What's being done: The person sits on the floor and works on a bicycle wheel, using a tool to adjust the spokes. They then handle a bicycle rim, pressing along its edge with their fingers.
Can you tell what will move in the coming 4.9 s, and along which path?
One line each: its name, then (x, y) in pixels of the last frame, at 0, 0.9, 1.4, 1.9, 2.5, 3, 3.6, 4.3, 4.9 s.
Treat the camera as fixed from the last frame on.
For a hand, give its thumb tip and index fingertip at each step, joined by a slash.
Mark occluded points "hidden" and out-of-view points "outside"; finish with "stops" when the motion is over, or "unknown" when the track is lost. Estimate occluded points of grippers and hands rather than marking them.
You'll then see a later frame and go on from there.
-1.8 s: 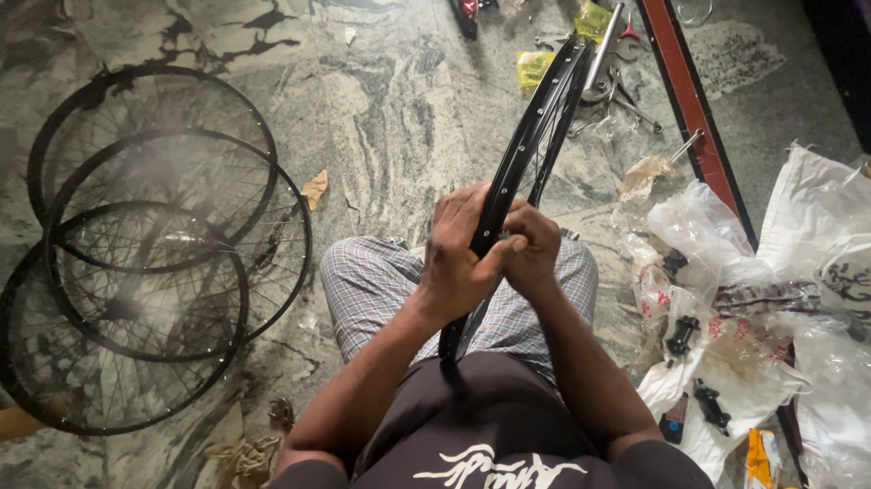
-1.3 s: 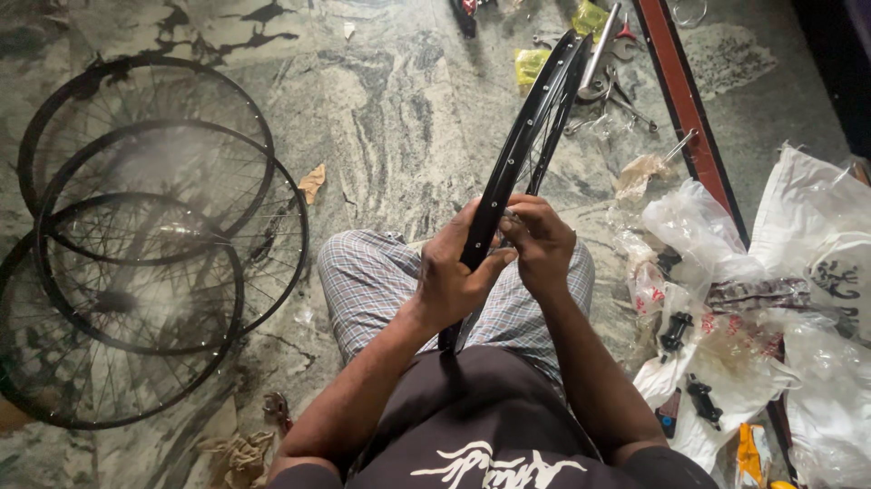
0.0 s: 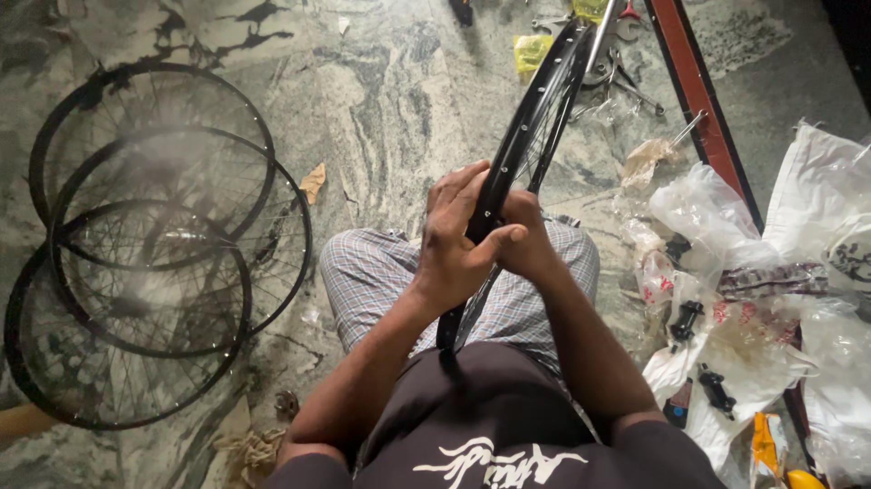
small ring-shaped spoke wrench: hidden hidden hidden hidden (504, 214) hidden hidden hidden (516, 227)
left hand: (521, 232)/(492, 173) (519, 223)/(493, 177) (514, 219)/(495, 179) (504, 220)/(483, 171) (500, 266)/(475, 219) (508, 229)/(485, 176) (513, 241)/(493, 191) (527, 244)/(503, 184) (504, 261)/(481, 210)
right hand: (467, 227)/(479, 214) (492, 241)/(511, 233) (486, 257)/(486, 246) (470, 242)/(471, 238) (497, 218)/(500, 205) (495, 229)/(489, 209) (481, 223)/(491, 206) (497, 216)/(511, 218) (501, 230)/(506, 219)

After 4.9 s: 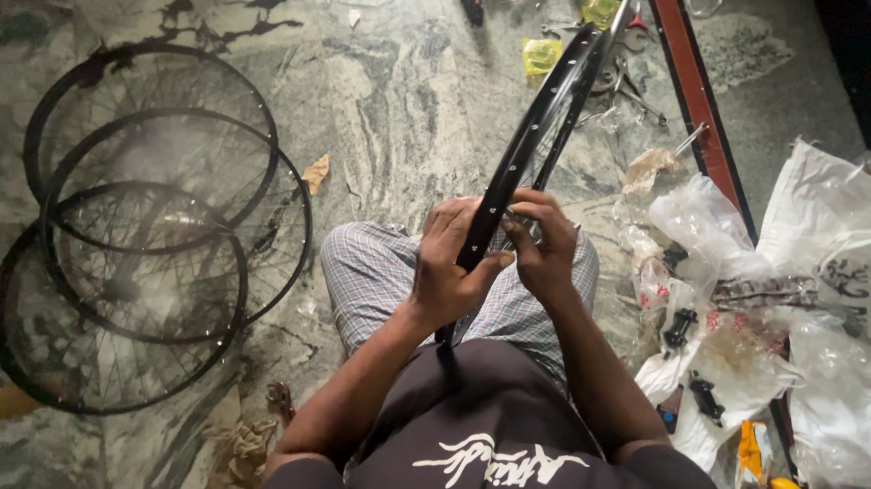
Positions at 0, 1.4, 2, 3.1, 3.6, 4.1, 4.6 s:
left hand: (510, 257)/(489, 205) (533, 236)/(507, 172) (513, 247)/(490, 192) (536, 242)/(511, 173) (532, 242)/(504, 178) (515, 250)/(493, 190) (504, 251)/(470, 191)
right hand: (505, 226)/(511, 215) (485, 216)/(491, 207) (509, 207)/(507, 194) (509, 212)/(520, 198) (512, 231)/(494, 210) (499, 231)/(498, 222) (506, 217)/(498, 202)

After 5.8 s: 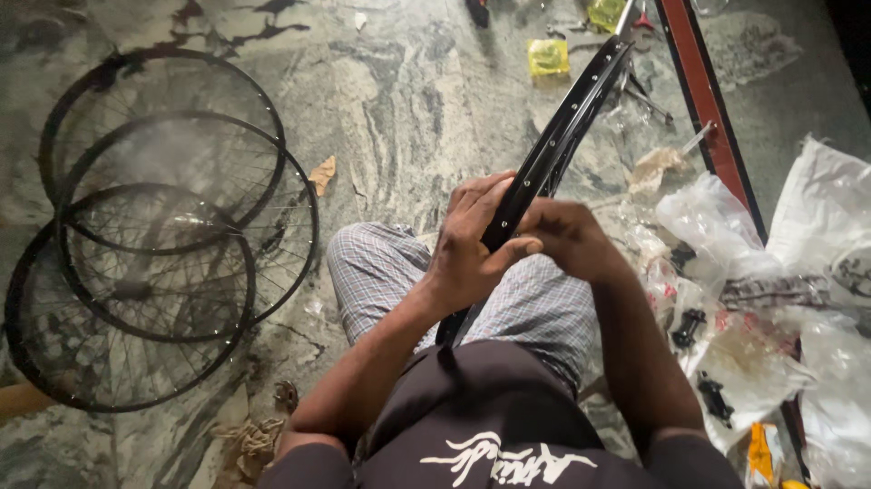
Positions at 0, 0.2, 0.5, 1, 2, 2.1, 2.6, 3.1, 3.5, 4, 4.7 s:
black spoked bicycle wheel: (531, 194) (532, 199) (532, 200) (529, 203) (525, 197) (525, 196) (524, 194) (523, 194) (518, 196) stops
left hand: (538, 248)/(514, 180) (544, 250)/(520, 183) (543, 250)/(517, 183) (541, 255)/(518, 189) (539, 242)/(515, 168) (540, 241)/(514, 168) (536, 239)/(513, 168) (535, 239)/(508, 169) (532, 236)/(504, 167) (520, 244)/(492, 176) (517, 247)/(488, 183)
right hand: (519, 245)/(516, 239) (508, 215)/(520, 200) (504, 245)/(493, 234) (511, 221)/(531, 228) (523, 209)/(507, 200) (520, 209)/(505, 202) (513, 223)/(520, 203) (500, 206)/(510, 204) (515, 226)/(499, 198) (478, 228)/(487, 219) (515, 207)/(512, 190)

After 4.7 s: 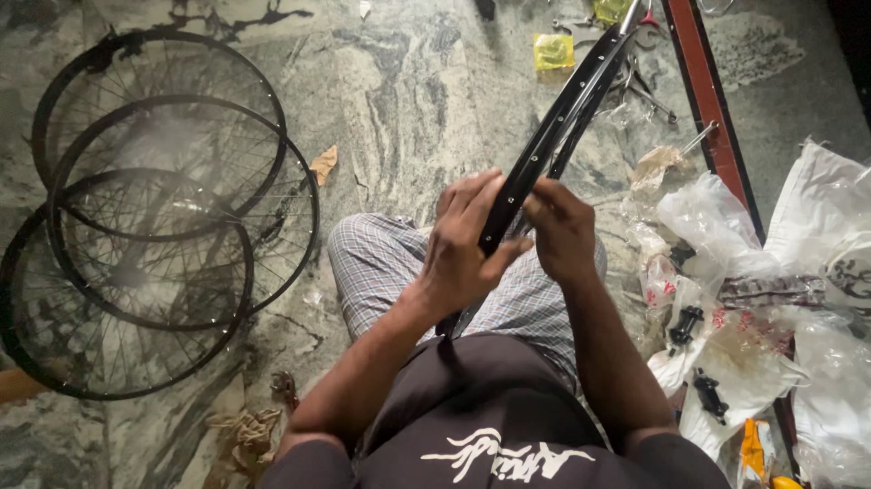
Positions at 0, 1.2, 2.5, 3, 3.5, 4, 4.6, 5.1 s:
black spoked bicycle wheel: (527, 187) (529, 188) (536, 185) (435, 106) (452, 42) (438, 20) (474, 94) (550, 173)
small ring-shaped spoke wrench: hidden hidden outside outside outside (449, 68) (507, 223) (572, 178)
left hand: (528, 241)/(502, 176) (540, 219)/(523, 179) (533, 230)/(517, 159) (456, 125)/(437, 73) (466, 47)/(453, 14) (440, 35)/outside (506, 114)/(482, 59) (553, 190)/(552, 132)
right hand: (526, 201)/(523, 185) (516, 199)/(536, 210) (538, 194)/(523, 183) (491, 107)/(488, 109) (471, 118)/(478, 93) (456, 84)/(447, 71) (507, 217)/(505, 213) (581, 177)/(578, 158)

